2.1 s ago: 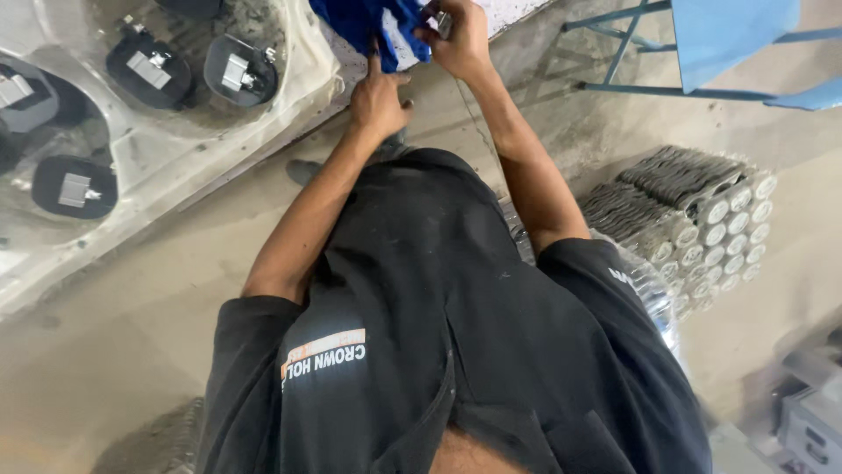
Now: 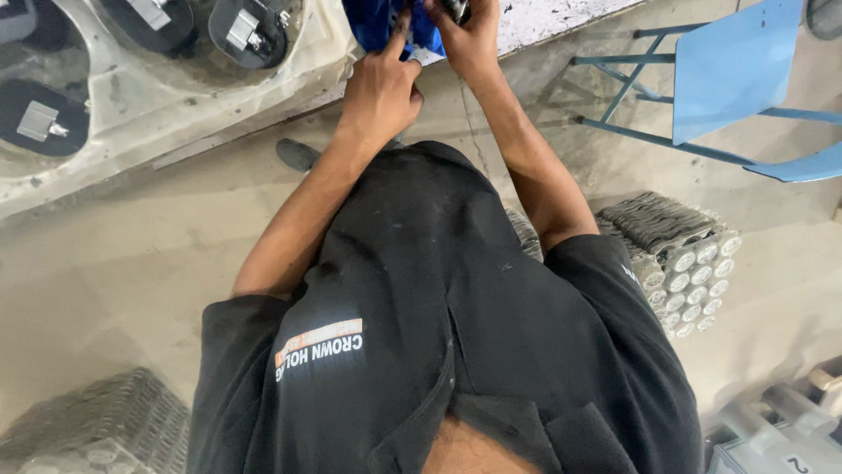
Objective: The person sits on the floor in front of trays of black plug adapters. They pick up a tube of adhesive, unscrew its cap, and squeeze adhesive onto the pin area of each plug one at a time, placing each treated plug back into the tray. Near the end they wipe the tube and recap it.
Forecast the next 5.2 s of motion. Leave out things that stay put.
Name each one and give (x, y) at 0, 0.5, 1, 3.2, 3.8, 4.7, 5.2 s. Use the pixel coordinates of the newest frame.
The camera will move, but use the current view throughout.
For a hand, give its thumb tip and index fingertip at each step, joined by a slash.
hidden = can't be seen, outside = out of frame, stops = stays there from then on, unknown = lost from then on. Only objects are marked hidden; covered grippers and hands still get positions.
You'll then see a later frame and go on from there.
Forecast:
blue cloth: (384, 24) (371, 17) outside (496, 14) stops
adhesive tube: hidden hidden hidden (235, 161) (116, 268) (58, 318) (63, 312)
black plug adapter: hidden hidden hidden outside outside (21, 222) (37, 223)
pointed tube nozzle: hidden hidden hidden (152, 107) (48, 247) (9, 284) (6, 273)
left hand: (412, 88)/(414, 71) (401, 86)/(402, 69) (430, 128)/(450, 91) outside (29, 225)/outside (61, 244)/outside (74, 252)/outside

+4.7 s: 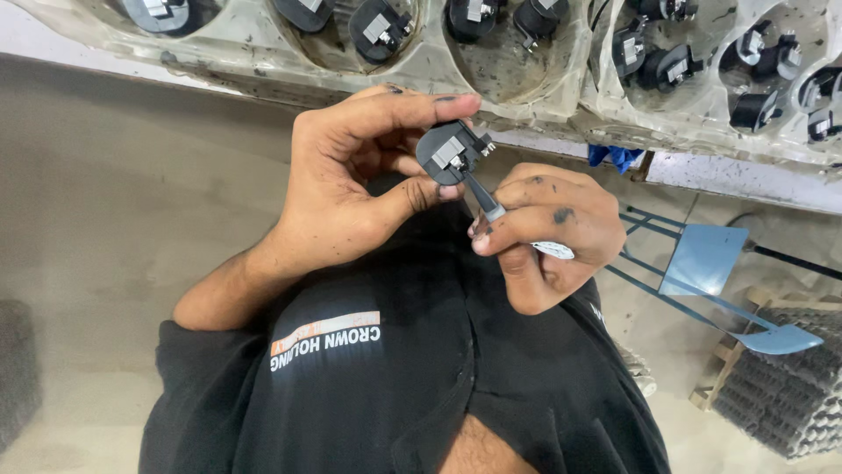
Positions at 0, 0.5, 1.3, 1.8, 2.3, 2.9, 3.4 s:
adhesive tube: (537, 241) (535, 238) (575, 184) (546, 199) (545, 212) (525, 231) (529, 238)
black plug adapter: (450, 151) (443, 156) (409, 165) (419, 165) (420, 173) (432, 189) (436, 186)
pointed tube nozzle: (483, 198) (481, 188) (529, 144) (496, 163) (486, 172) (465, 188) (473, 188)
left hand: (445, 179)/(454, 110) (444, 189)/(452, 119) (389, 189)/(416, 145) (398, 186)/(429, 143) (400, 191)/(429, 148) (411, 210)/(443, 167) (418, 204)/(451, 170)
right hand: (495, 254)/(487, 235) (487, 236)/(487, 229) (552, 201)/(603, 188) (518, 219)/(566, 185) (486, 226)/(520, 192) (463, 226)/(481, 223) (464, 237)/(486, 237)

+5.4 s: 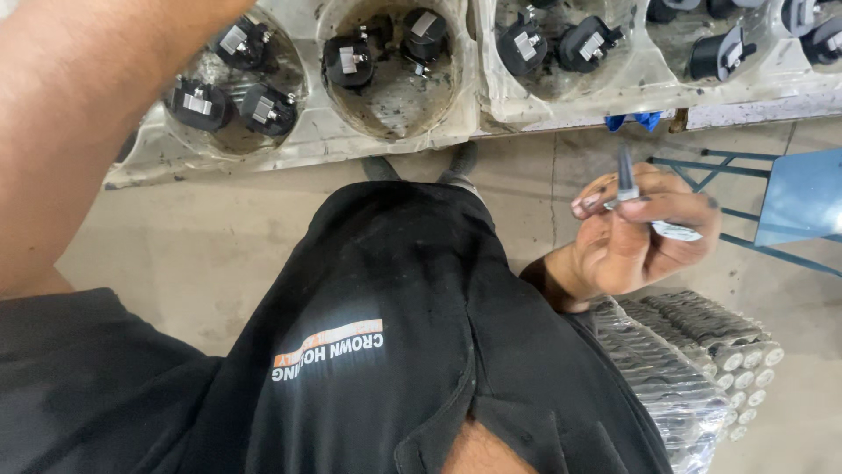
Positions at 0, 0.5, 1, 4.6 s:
adhesive tube: (658, 221) (666, 202) (600, 186) (674, 32)
pointed tube nozzle: (626, 171) (645, 174) (591, 172) hidden
right hand: (636, 206)/(646, 203) (655, 197)/(680, 187) (605, 178)/(604, 175) (647, 38)/(637, 33)

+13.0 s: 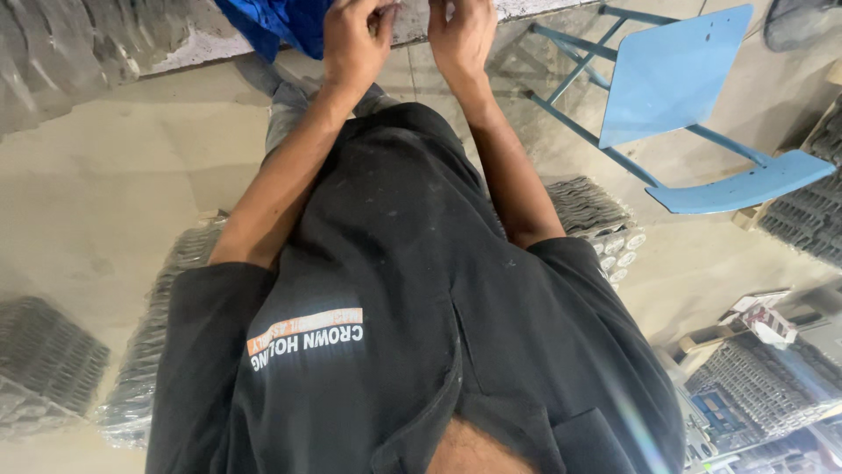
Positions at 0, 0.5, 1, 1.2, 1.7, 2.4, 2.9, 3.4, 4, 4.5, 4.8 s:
adhesive tube: hidden hidden outside outside outside outside outside (329, 152) (204, 206) (232, 252) (210, 226)
pointed tube nozzle: hidden outside (372, 12) (343, 20) outside (313, 50) hidden hidden (174, 155) (167, 173) (163, 182)

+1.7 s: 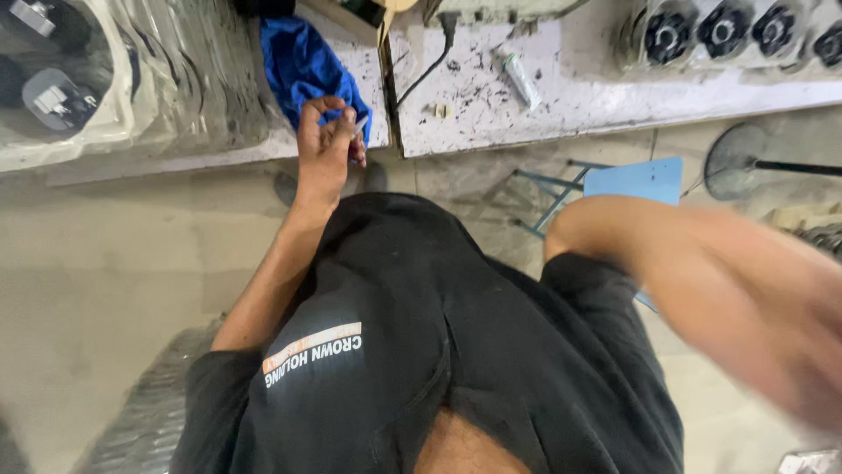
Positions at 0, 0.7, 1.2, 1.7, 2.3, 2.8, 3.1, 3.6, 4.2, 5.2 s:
adhesive tube: (520, 79) (519, 58) (501, 69) (354, 220) (250, 257) (260, 298) (247, 278) (266, 284) (284, 274) (317, 257)
pointed tube nozzle: (358, 125) (354, 156) hidden hidden (236, 223) (224, 237) (218, 246) (230, 254) (230, 250) (261, 246)
left hand: (355, 106)/(346, 98) (363, 149)/(360, 129) (343, 153)/(354, 166) (312, 205)/(314, 197) (247, 235)/(240, 228) (229, 285)/(222, 282) (241, 247)/(231, 245) (257, 264)/(245, 264) (254, 258)/(237, 255) (287, 240)/(282, 237)

